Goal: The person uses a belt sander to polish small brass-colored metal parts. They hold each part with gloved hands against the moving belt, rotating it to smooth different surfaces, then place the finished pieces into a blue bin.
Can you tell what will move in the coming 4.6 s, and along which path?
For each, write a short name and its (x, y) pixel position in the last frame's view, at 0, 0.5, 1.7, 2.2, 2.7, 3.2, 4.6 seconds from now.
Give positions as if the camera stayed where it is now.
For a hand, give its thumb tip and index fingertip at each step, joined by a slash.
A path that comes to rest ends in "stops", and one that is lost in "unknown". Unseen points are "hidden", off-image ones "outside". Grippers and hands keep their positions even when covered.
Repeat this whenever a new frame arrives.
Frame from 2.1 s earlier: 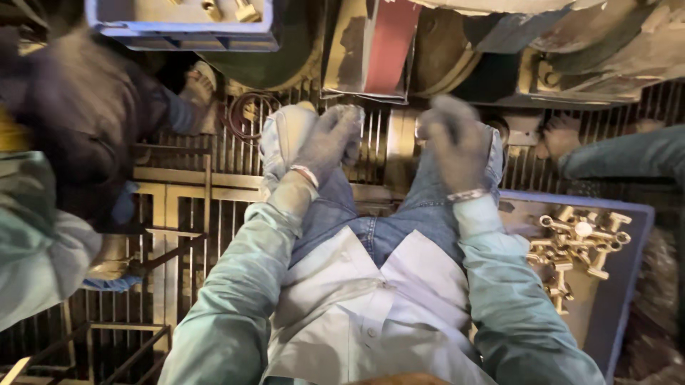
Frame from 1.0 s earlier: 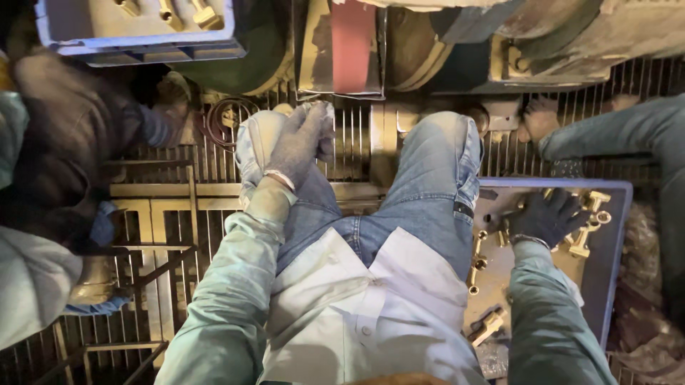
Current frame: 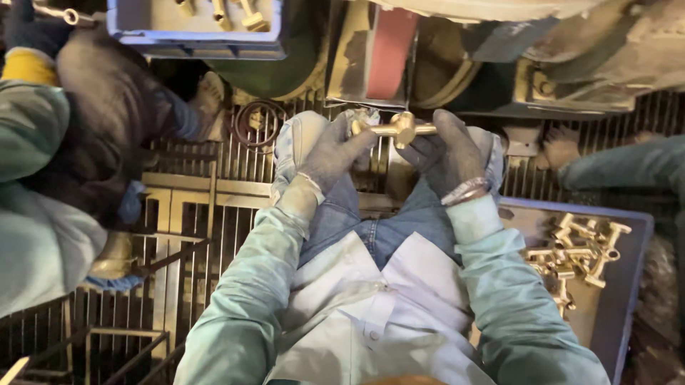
brass cross-shaped tap body: (402, 129) (399, 111) (391, 102) (397, 106) (360, 110) (361, 102) (368, 123)
left hand: (372, 134)/(369, 125) (368, 109)/(367, 114) (374, 98)/(394, 103) (380, 96)/(402, 103) (326, 114)/(334, 116) (329, 114)/(331, 112) (331, 137)/(328, 124)
right hand: (443, 114)/(431, 111) (443, 118)/(431, 113) (397, 115)/(398, 114) (411, 114)/(424, 113) (410, 111)/(401, 109) (392, 120)/(388, 109) (406, 108)/(385, 110)

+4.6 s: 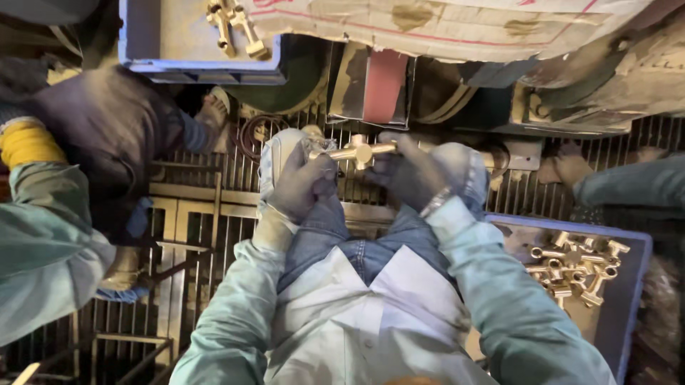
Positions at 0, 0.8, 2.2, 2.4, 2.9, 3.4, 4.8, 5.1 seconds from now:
brass cross-shaped tap body: (361, 153) (387, 137) (392, 134) (394, 134) (390, 149) (362, 135) (358, 127) (355, 127)
left hand: (327, 161)/(325, 148) (350, 112)/(366, 122) (348, 109)/(360, 127) (358, 117)/(359, 121) (359, 165)/(349, 131) (330, 135)/(329, 135) (324, 111)/(331, 118) (308, 105)/(328, 118)
right hand: (400, 134)/(380, 135) (418, 137)/(414, 137) (418, 121)/(410, 125) (433, 116)/(419, 122) (439, 147)/(419, 133) (400, 110)/(378, 126) (400, 117)/(388, 127) (399, 126)/(391, 129)

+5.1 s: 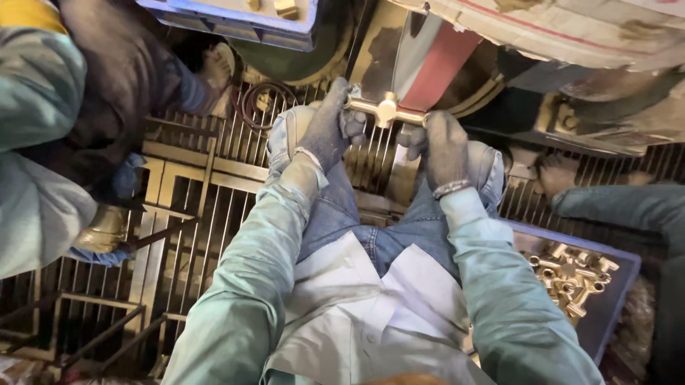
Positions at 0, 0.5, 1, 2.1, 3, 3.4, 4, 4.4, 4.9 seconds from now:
brass cross-shaped tap body: (386, 110) (382, 136) (398, 176) (417, 128) (415, 127) (429, 121) (391, 129) (389, 116) (385, 113)
left hand: (341, 78)/(358, 97) (347, 103)/(368, 111) (385, 133)/(382, 138) (382, 95)/(389, 105) (377, 93)/(385, 114) (391, 109)/(387, 107) (355, 124)/(356, 111) (360, 111)/(354, 99) (355, 98)/(352, 92)
right hand: (433, 116)/(422, 118) (395, 188)/(433, 142) (391, 192)/(398, 176) (457, 129)/(449, 126) (449, 112)/(443, 108) (473, 116)/(453, 116) (442, 118)/(415, 126) (433, 88)/(400, 110) (428, 98)/(403, 112)

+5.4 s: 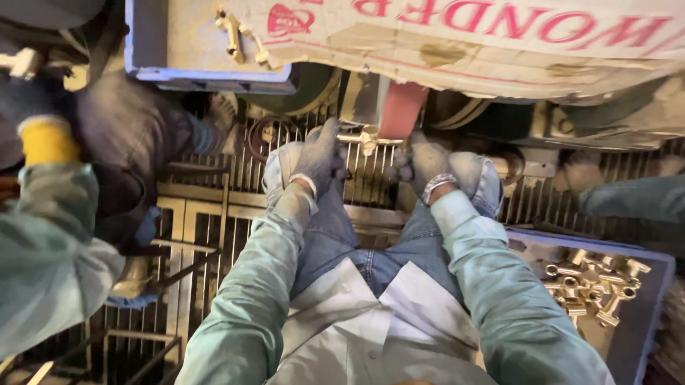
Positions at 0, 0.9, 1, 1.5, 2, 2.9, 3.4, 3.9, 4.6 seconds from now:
brass cross-shaped tap body: (368, 139) (414, 164) (428, 162) (411, 154) (401, 160) (412, 193) (399, 161) (393, 153) (385, 152)
left hand: (334, 122)/(340, 134) (376, 184)/(386, 166) (397, 174)/(394, 161) (401, 170)/(400, 162) (396, 153)/(395, 152) (376, 151)/(375, 158) (364, 135)/(368, 147) (358, 127)/(362, 137) (350, 131)/(357, 137)
right hand: (412, 129)/(403, 147) (410, 178)/(421, 142) (428, 181)/(435, 138) (410, 173)/(421, 149) (407, 140)/(401, 142) (421, 185)/(405, 187) (427, 151)/(421, 158) (416, 140)/(416, 146) (417, 131)/(417, 133)

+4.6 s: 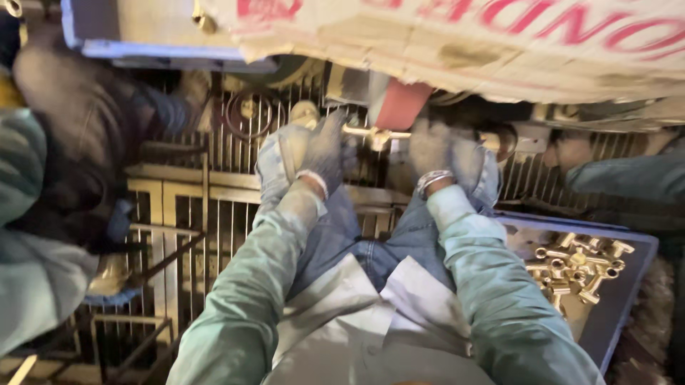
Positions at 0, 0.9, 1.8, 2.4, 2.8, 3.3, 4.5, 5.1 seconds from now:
brass cross-shaped tap body: (379, 135) (391, 139) (377, 131) (386, 131) (351, 137) (202, 20) (222, 25) (222, 25)
left hand: (340, 113)/(348, 119) (354, 117)/(365, 135) (343, 101)/(351, 114) (339, 101)/(363, 123) (321, 121)/(324, 131) (153, 18)/(173, 29) (377, 157)/(382, 163) (379, 153)/(382, 159)
right hand: (413, 112)/(412, 113) (441, 126)/(417, 143) (426, 95)/(410, 122) (440, 110)/(417, 129) (402, 138)/(394, 140) (395, 135)/(389, 138) (567, 261)/(618, 274) (538, 269)/(548, 277)

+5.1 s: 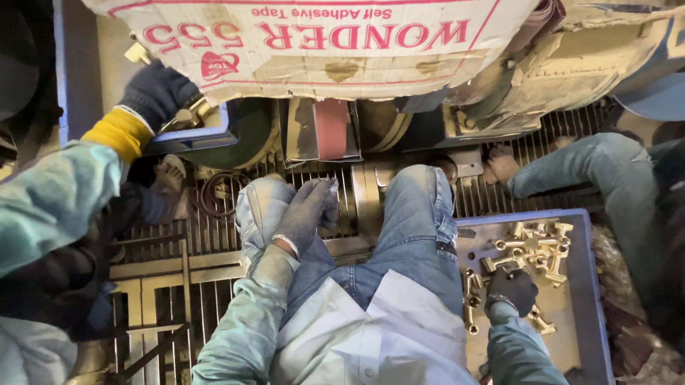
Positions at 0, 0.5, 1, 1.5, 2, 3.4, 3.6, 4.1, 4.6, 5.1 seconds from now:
brass cross-shaped tap body: (518, 299) (532, 292) (476, 203) (364, 201) (354, 171) (347, 170) (347, 171) (352, 173) (352, 171) (315, 175)
left hand: (328, 183)/(333, 190) (335, 189)/(339, 193) (330, 189)/(335, 200) (328, 207)/(329, 205) (311, 163)/(324, 170) (303, 163)/(319, 170) (309, 165)/(324, 168) (325, 156)/(344, 157) (325, 159)/(345, 165) (279, 177)/(289, 183)
right hand: (499, 263)/(512, 269) (536, 251)/(536, 269) (449, 214)/(468, 194) (371, 198)/(352, 200) (393, 168)/(380, 163) (381, 164)/(373, 160) (378, 166)/(376, 162) (354, 173)/(362, 168) (368, 166)/(374, 166) (355, 163)/(347, 165)

